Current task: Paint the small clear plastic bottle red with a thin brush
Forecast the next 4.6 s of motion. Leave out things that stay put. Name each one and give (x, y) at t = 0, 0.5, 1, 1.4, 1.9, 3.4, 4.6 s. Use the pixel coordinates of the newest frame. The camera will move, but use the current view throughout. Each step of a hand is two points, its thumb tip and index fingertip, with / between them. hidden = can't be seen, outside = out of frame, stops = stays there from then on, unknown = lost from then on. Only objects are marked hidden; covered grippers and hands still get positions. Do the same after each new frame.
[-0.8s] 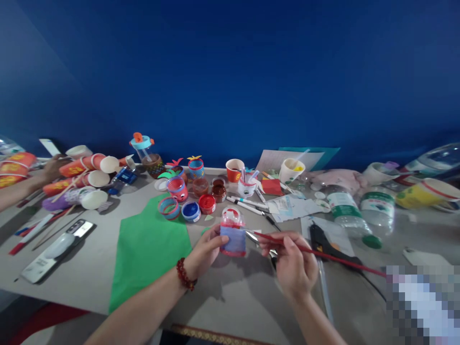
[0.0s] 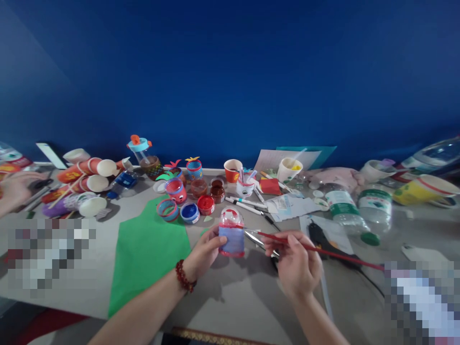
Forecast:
thin red paintbrush: (313, 248) (314, 246) (316, 244) (317, 243) (318, 242) (270, 246) (261, 246)
right hand: (288, 233)/(279, 238) (288, 230)/(279, 236) (288, 229)/(280, 235) (288, 228)/(280, 234) (290, 227)/(282, 233) (259, 246)/(245, 237) (252, 249)/(241, 238)

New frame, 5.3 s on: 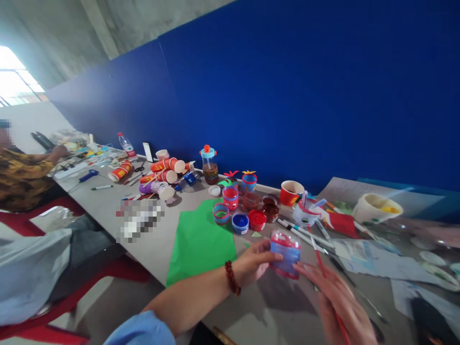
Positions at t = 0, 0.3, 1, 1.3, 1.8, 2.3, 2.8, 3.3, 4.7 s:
small clear plastic bottle with blue and red paint: (285, 255) (285, 255) (286, 257) (286, 256) (290, 272) (292, 276) (292, 276) (288, 266) (286, 260)
thin red paintbrush: (331, 291) (347, 297) (414, 320) (459, 336) (319, 201) (279, 192) (270, 192) (307, 185) (442, 325)
left hand: (284, 259)/(289, 247) (283, 259)/(288, 247) (282, 260)/(288, 248) (282, 258)/(288, 248) (289, 277)/(297, 261) (289, 280)/(293, 267) (289, 278)/(293, 268) (284, 266)/(294, 256) (284, 260)/(287, 248)

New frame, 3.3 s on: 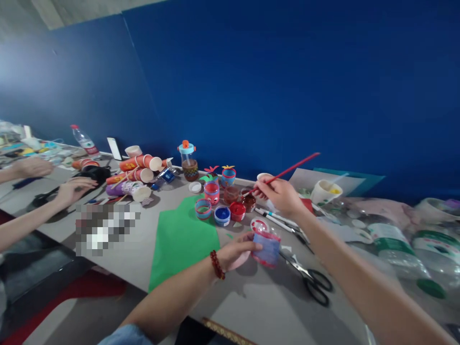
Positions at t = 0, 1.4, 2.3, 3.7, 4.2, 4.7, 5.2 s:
thin red paintbrush: (279, 175) (368, 267) (374, 269) (375, 267) (377, 265) (381, 268) (376, 270)
left hand: (264, 248)/(270, 238) (262, 243)/(265, 233) stops
right hand: (258, 182)/(256, 192) (323, 244)/(312, 247) (325, 244)/(315, 249) (327, 242)/(317, 247) (328, 242)/(319, 247) (331, 243)/(321, 247) (333, 246)/(324, 249)

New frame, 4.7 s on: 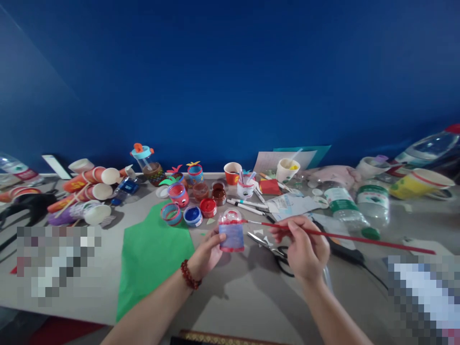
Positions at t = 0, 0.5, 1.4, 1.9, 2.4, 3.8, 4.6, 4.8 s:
thin red paintbrush: (327, 235) (323, 238) (315, 241) (315, 240) (319, 239) (318, 238) (321, 243) (320, 244)
right hand: (287, 221)/(280, 227) (289, 224)/(281, 228) (275, 228)/(266, 232) (278, 226)/(271, 232) (284, 225)/(276, 230) (282, 225)/(274, 231) (286, 228)/(277, 232) (285, 229)/(276, 233)

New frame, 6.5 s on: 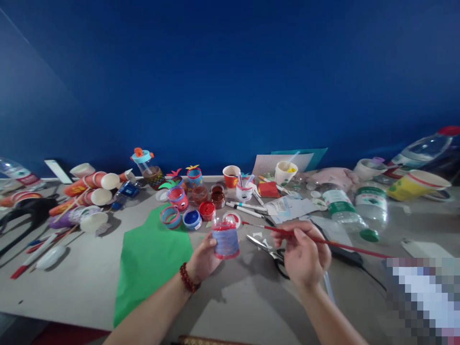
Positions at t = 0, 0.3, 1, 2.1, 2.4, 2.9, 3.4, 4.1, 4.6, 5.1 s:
thin red paintbrush: (320, 241) (323, 244) (306, 240) (285, 269) (275, 261) (266, 263) (264, 261) (263, 264) (267, 265) (275, 263)
left hand: (216, 241)/(226, 230) (220, 241)/(225, 227) (221, 242)/(229, 225) (221, 239)/(224, 221) (220, 241)/(226, 222) (222, 246)/(225, 225) (225, 246)/(228, 226) (226, 246)/(230, 226) (224, 251)/(230, 230) (230, 244)/(223, 228)
right hand: (293, 228)/(286, 232) (294, 227)/(286, 228) (283, 225)/(280, 223) (269, 249)/(250, 233) (249, 236)/(249, 224) (239, 245)/(245, 220) (237, 245)/(245, 220) (239, 243)/(246, 221) (242, 243)/(250, 222) (252, 234)/(253, 221)

